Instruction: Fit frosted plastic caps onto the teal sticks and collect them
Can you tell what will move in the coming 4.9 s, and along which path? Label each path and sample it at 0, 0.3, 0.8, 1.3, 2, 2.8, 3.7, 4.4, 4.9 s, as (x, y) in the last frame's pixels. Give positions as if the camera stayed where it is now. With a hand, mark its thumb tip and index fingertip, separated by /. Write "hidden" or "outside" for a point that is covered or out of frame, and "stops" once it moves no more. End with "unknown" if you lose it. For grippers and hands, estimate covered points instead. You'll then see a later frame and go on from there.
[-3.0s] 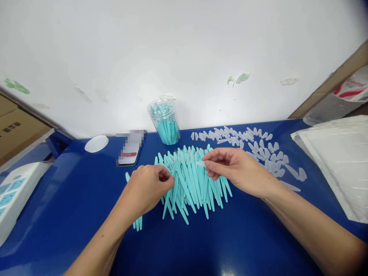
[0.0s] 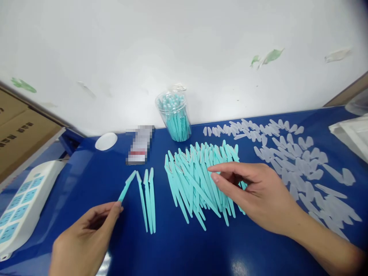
teal stick: (122, 197) (139, 202) hidden hidden (144, 201) stops
teal stick: hidden hidden hidden hidden (175, 155) (193, 163) (197, 169) (133, 201) (138, 190)
frosted plastic cap: hidden hidden hidden (273, 174) (274, 175) (230, 145) (216, 157) (126, 178) (135, 172)
left hand: (120, 206)/(117, 207) (143, 200)/(136, 206) (171, 185)/(164, 196) (186, 178)/(176, 192) (182, 150)/(177, 153) (195, 165)/(197, 170) (202, 170)/(205, 171) (136, 192)/(129, 190) (158, 187)/(150, 197)
right hand: (213, 177)/(205, 178) (212, 179)/(210, 190) (218, 173)/(218, 181) (277, 180)/(275, 175) (274, 175)/(274, 178) (231, 136)/(235, 144) (220, 153)/(215, 156) (218, 162)/(214, 164) (217, 162)/(218, 176)

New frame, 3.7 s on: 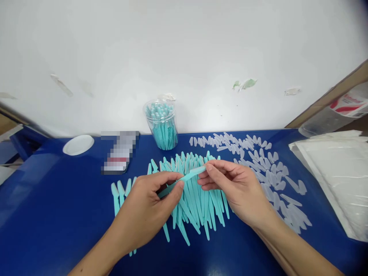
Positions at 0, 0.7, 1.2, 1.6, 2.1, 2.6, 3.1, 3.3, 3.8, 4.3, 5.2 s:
teal stick: (181, 181) (105, 218) (113, 206) stops
frosted plastic cap: (200, 169) (99, 191) (111, 183) stops
teal stick: hidden hidden (161, 210) (157, 211) (164, 178) (174, 171) (173, 181) (174, 181) (180, 184) (112, 202) (111, 225)
frosted plastic cap: hidden hidden hidden hidden (251, 178) (217, 162) (209, 164) (209, 164) (202, 171) (119, 169) (107, 196)
left hand: (186, 182)/(189, 183) (109, 207)/(101, 205) (138, 202)/(127, 213) (158, 202)/(150, 221) (169, 184)/(160, 188) (173, 174)/(173, 178) (175, 183)/(180, 180) (177, 183)/(183, 182) (183, 185)/(187, 183) (121, 192)/(115, 194) (211, 173)/(200, 184)
right hand: (204, 166)/(199, 169) (201, 175)/(198, 176) (201, 175)/(201, 189) (256, 176)/(259, 182) (250, 178)/(251, 182) (211, 160)/(215, 166) (213, 157)/(209, 167) (211, 160)/(208, 167) (206, 167)/(202, 171) (204, 180)/(199, 168) (231, 162)/(238, 165)

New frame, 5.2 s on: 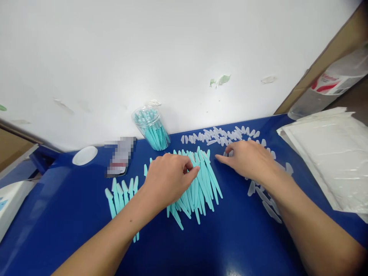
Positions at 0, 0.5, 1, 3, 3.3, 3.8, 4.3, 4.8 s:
teal stick: hidden (200, 175) (189, 171) hidden (112, 222) (111, 219) (109, 215) (107, 210)
frosted plastic cap: hidden (222, 156) (214, 155) hidden (107, 195) stops
teal stick: hidden hidden hidden (152, 189) (152, 189) (152, 189) (154, 187) (144, 182)
frosted plastic cap: hidden hidden hidden hidden hidden (232, 154) (231, 156) (211, 152)
left hand: (198, 165)/(189, 177) (202, 172)/(190, 184) (193, 170)/(189, 175) unknown
right hand: (219, 154)/(228, 156) (224, 155)/(227, 159) (212, 158)/(217, 160) (195, 155)/(198, 161) (216, 150)/(218, 158) (231, 156)/(233, 155) (235, 158)/(234, 162) (207, 153)/(207, 156)

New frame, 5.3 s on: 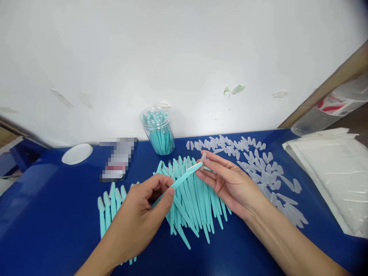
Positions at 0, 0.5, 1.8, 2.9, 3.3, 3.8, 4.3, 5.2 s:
teal stick: (175, 185) (182, 187) (179, 180) (108, 231) (107, 233) (106, 238) stops
frosted plastic cap: (203, 159) (201, 165) (200, 170) (100, 201) stops
teal stick: (157, 188) (157, 188) (157, 188) (157, 188) (152, 190) (168, 191) (165, 189) (172, 197)
frosted plastic cap: hidden hidden hidden hidden (213, 161) (203, 179) (199, 183) (195, 191)
left hand: (176, 187)/(174, 198) (181, 191)/(181, 201) (171, 186)/(184, 175) (101, 221)/(97, 222) (156, 188)/(154, 183) (162, 185)/(162, 181) (159, 187)/(158, 188) (171, 198)/(174, 193)
right hand: (204, 159)/(203, 152) (205, 164)/(204, 163) (207, 164)/(205, 166) unknown

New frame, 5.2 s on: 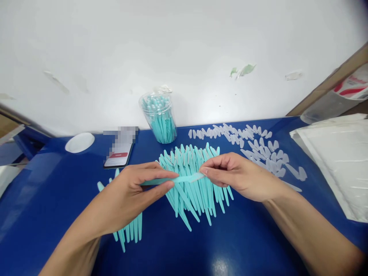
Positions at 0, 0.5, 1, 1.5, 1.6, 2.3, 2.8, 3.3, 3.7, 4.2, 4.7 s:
teal stick: (173, 180) (171, 173) (175, 180) (79, 225) (87, 224) (103, 222) stops
frosted plastic cap: (197, 176) (199, 167) (192, 174) (91, 189) (96, 190) (98, 198) stops
teal stick: hidden hidden hidden hidden (178, 189) (178, 189) (183, 194) (172, 188) (173, 161) (167, 161) (170, 166)
frosted plastic cap: hidden hidden hidden hidden hidden (243, 152) (243, 150) (237, 141) (210, 156) (201, 154) (192, 160)
left hand: (172, 183)/(175, 179) (168, 174)/(159, 188) (182, 180)/(178, 195) (82, 210)/(75, 216) (90, 211)/(86, 215) (173, 192)/(159, 211) (190, 185)/(171, 206) (183, 185)/(171, 205) (170, 167)/(170, 161) (161, 167)/(170, 157) (172, 172)/(180, 163)
right hand: (200, 173)/(202, 183) (202, 162)/(207, 177) (194, 175)/(200, 184) (224, 145)/(226, 151) (239, 139)/(241, 146) (242, 154)/(245, 152) (246, 154)/(247, 157) (242, 146)/(241, 149) (211, 151)/(207, 146) (206, 150)/(206, 152) (199, 157)/(201, 160)

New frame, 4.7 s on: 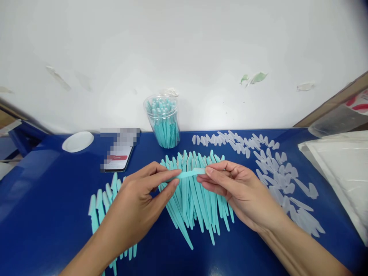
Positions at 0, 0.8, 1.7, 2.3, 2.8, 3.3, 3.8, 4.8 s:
teal stick: (175, 177) (72, 234) (79, 238) (93, 245) stops
frosted plastic cap: (200, 171) (80, 204) (90, 200) (99, 195) stops
teal stick: hidden hidden hidden (172, 197) (162, 187) (170, 175) (175, 177) hidden
frosted plastic cap: hidden hidden hidden (246, 155) (238, 149) (209, 177) (210, 176) hidden
left hand: (175, 181)/(184, 172) (61, 252)/(58, 233) (157, 204)/(153, 188) (178, 200)/(157, 220) (169, 191)/(162, 193) (164, 179)/(174, 173) (168, 182)/(179, 173) unknown
right hand: (206, 168)/(208, 171) (217, 165)/(215, 172) (254, 155)/(256, 155) (251, 157)/(250, 159) (244, 153)/(239, 159) (215, 175)/(213, 187) (215, 176)/(215, 188) (219, 165)/(216, 172)

